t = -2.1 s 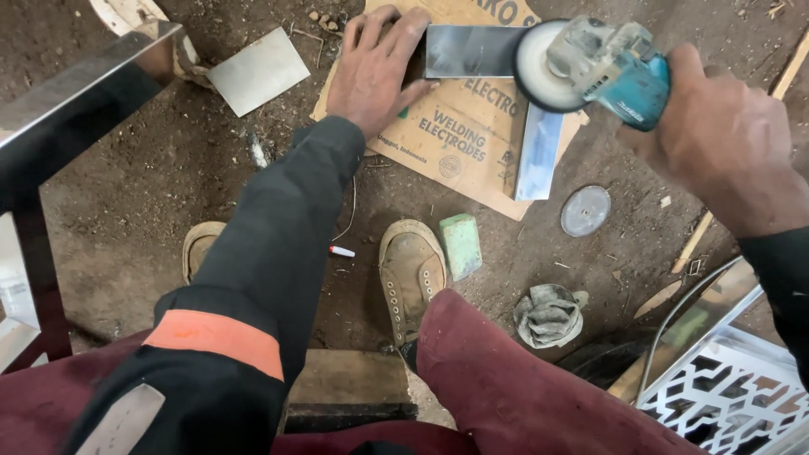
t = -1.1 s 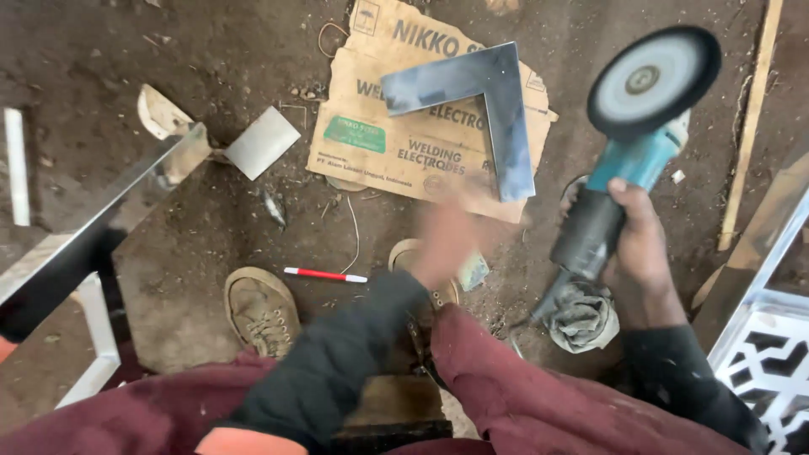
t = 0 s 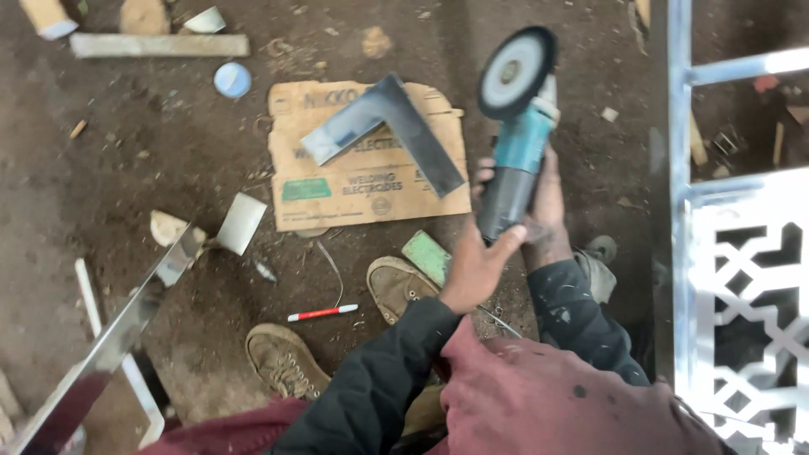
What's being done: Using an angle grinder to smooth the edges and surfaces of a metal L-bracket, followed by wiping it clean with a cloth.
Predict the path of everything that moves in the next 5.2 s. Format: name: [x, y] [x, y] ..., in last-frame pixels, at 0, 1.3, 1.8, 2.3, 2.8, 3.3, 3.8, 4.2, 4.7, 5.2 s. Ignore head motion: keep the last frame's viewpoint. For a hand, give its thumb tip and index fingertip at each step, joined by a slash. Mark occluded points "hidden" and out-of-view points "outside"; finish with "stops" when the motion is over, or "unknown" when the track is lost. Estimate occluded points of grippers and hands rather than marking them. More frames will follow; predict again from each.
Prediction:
teal angle grinder: [520, 142] [490, 120] [486, 154] [517, 199] stops
shiny metal L-bracket: [388, 104] [388, 104] [388, 104] [388, 104] [388, 104] [385, 169] [422, 195] [405, 211] [408, 204] [402, 190]
grey cloth rag: [595, 273] [521, 342] outside outside outside outside [493, 242] [472, 168] [437, 168] [426, 129]
left hand: [530, 217]/[505, 213] [509, 195]/[463, 176] [495, 185]/[470, 159] [498, 225]/[484, 195] [391, 226]/[374, 209] [357, 228]/[333, 199] [382, 263]/[365, 233] [393, 252]/[363, 228] [399, 248]/[371, 228] [399, 234]/[368, 219]
right hand: [542, 138]/[491, 148] [568, 399]/[598, 361] outside outside outside outside [475, 243]/[475, 229] [450, 194]/[447, 176] [425, 170]/[418, 152] [411, 160]/[404, 130]

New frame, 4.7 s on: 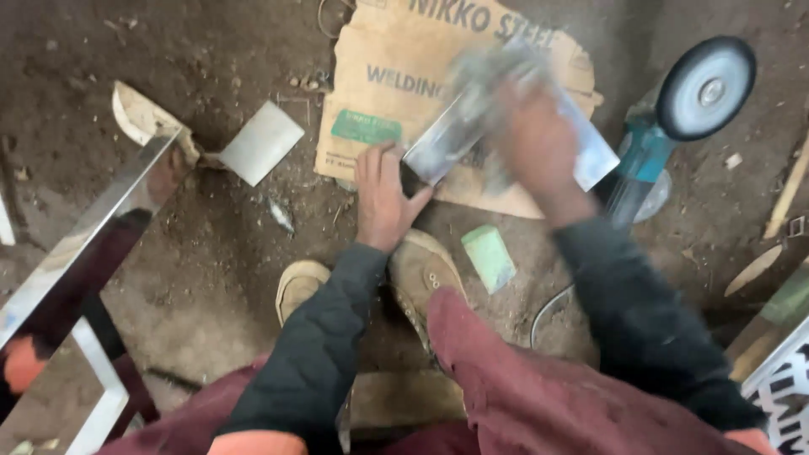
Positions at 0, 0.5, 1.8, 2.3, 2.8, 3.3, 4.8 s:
shiny metal L-bracket: [453, 129] [452, 107] [471, 67] [454, 80] [450, 96] [499, 27] [521, 65]
grey cloth rag: [496, 86] [498, 23] [557, 29] [513, 18] [478, 34] [606, 118] [630, 136]
left hand: [431, 188]/[404, 152] [437, 170]/[406, 140] [445, 164]/[400, 139] [444, 168]/[405, 145] [441, 166]/[401, 141] [450, 152]/[403, 137] [493, 161]/[441, 144]
right hand: [517, 98]/[522, 67] [486, 68]/[499, 18] [526, 60]/[558, 13] [483, 71]/[502, 2] [488, 43]/[492, 17] [619, 89]/[647, 52] [623, 154]/[671, 121]

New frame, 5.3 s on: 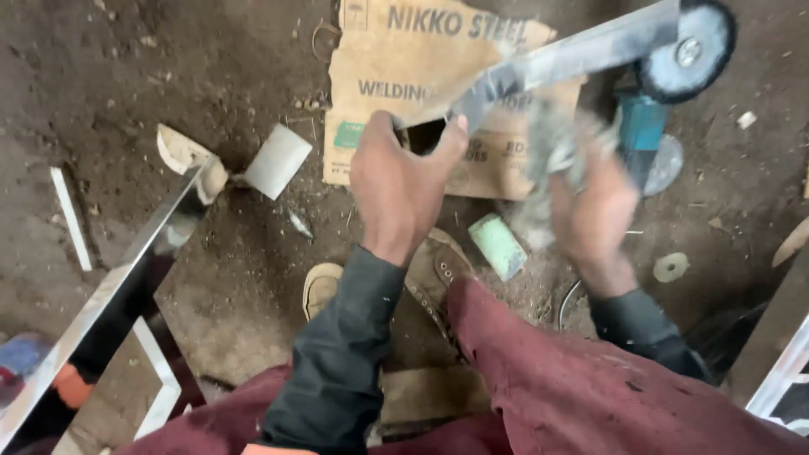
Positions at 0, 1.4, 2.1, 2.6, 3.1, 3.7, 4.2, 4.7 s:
shiny metal L-bracket: [506, 78] [529, 67] [543, 66] [489, 115] [474, 157] [509, 119] [456, 128] [480, 147]
grey cloth rag: [554, 158] [575, 52] [598, 70] [572, 111] [511, 152] [462, 169] [491, 70] [501, 56]
left hand: [464, 131]/[411, 144] [542, 67]/[445, 76] [521, 72]/[440, 43] [443, 77]/[421, 81] [401, 154]/[402, 145] [401, 146]/[382, 140] [378, 130]/[376, 130] [388, 131]/[380, 135]
right hand: [555, 173]/[574, 131] [559, 98]/[559, 104] [618, 71]/[655, 12] [613, 86]/[608, 53] [492, 177]/[511, 147] [454, 205]/[453, 165] [503, 113]/[479, 81] [497, 71]/[511, 16]

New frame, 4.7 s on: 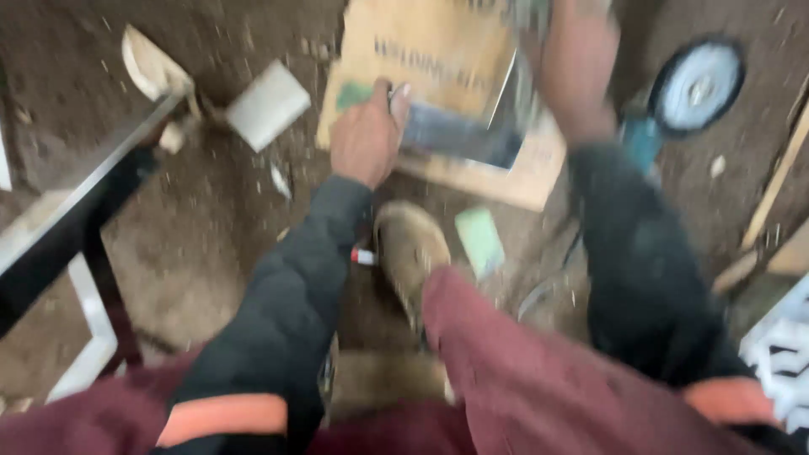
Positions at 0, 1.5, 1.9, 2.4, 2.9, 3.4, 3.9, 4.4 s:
shiny metal L-bracket: [493, 139] [516, 95] [475, 134] [514, 88] [476, 135] [443, 89] [499, 164] [514, 155]
grey cloth rag: [531, 51] [485, 141] [554, 55] [446, 112] [564, 46] [497, 95] [511, 55] [557, 233]
left hand: [404, 102]/[391, 104] [399, 54]/[386, 48] [399, 54]/[387, 47] [389, 47]/[382, 54] [389, 59]/[391, 44] [386, 47]/[385, 53] [399, 145]/[390, 147] [431, 130]/[394, 131]
right hand: [522, 65]/[552, 12] [465, 188]/[449, 140] [533, 99]/[552, 62] [441, 158]/[408, 114] [508, 95]/[538, 45] [486, 125]/[465, 100] [494, 74]/[516, 19] [534, 239]/[552, 210]

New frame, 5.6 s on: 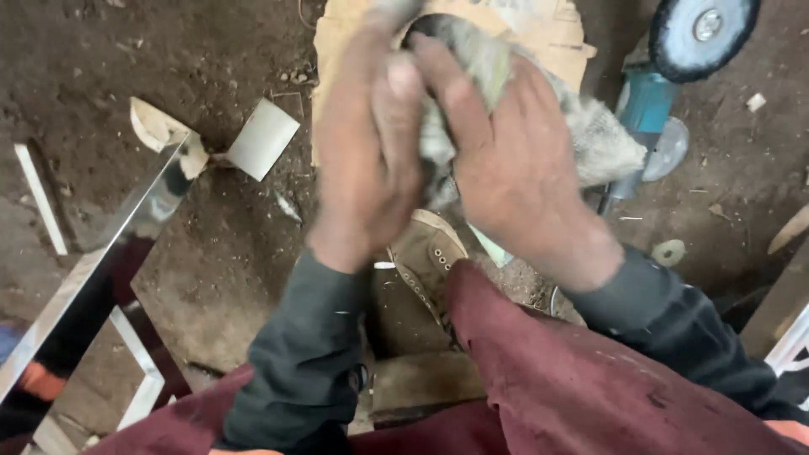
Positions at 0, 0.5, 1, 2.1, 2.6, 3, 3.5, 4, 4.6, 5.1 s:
shiny metal L-bracket: hidden [382, 140] [577, 75] [368, 155] [443, 148] [456, 133] [410, 118] [412, 114] [375, 122] [399, 145]
grey cloth rag: [518, 101] [493, 91] [441, 111] [454, 153] [538, 123] [615, 102] [600, 122] [542, 108] [447, 115] [487, 115]
left hand: [402, 78]/outside [334, 117]/[340, 12] [348, 126]/[330, 26] [318, 150]/[300, 63] [357, 144]/[358, 62] [322, 137]/[349, 74] [256, 129]/[299, 110] [278, 100]/[301, 106] [289, 102]/[258, 81] [284, 115]/[264, 82]
right hand: [448, 139]/[443, 55] [416, 172]/[432, 98] [406, 170]/[401, 96] [435, 211]/[432, 152] [567, 106]/[503, 108] [579, 180]/[580, 145] [653, 107]/[604, 108] [544, 98]/[499, 129] [472, 120]/[465, 114] [489, 116]/[483, 96]

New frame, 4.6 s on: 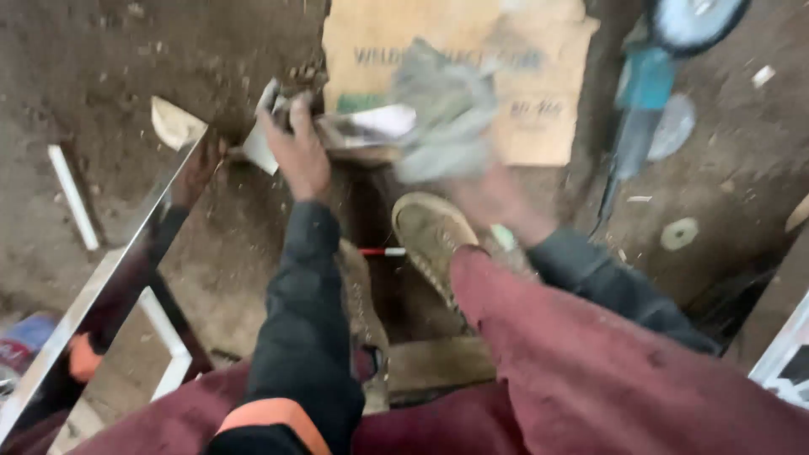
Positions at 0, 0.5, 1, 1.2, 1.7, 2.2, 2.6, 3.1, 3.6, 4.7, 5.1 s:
shiny metal L-bracket: [377, 125] [400, 146] [415, 146] [418, 144] [428, 183] [433, 211] [430, 215] [400, 209] [434, 235] [368, 137] [387, 141]
grey cloth rag: [442, 114] [481, 114] [533, 108] [515, 80] [550, 82] [479, 123] [510, 116] [470, 208] [556, 181] [433, 228] [433, 167]
left hand: [296, 109]/[268, 90] [291, 120]/[273, 92] [288, 125]/[280, 96] [290, 126]/[283, 95] [295, 137]/[297, 106] [296, 142]/[298, 131] [300, 129]/[318, 128] [299, 123]/[321, 120] [327, 121]/[341, 142] outside/[201, 16] outside/[185, 36]
right hand: [465, 116]/[460, 113] [482, 115]/[477, 97] [540, 108]/[547, 78] [521, 104]/[505, 99] [551, 86]/[559, 59] [473, 174]/[475, 123] [514, 179]/[504, 141] [501, 244]/[489, 239] [598, 167]/[581, 159] [439, 241]/[414, 215] [460, 115]/[416, 143]

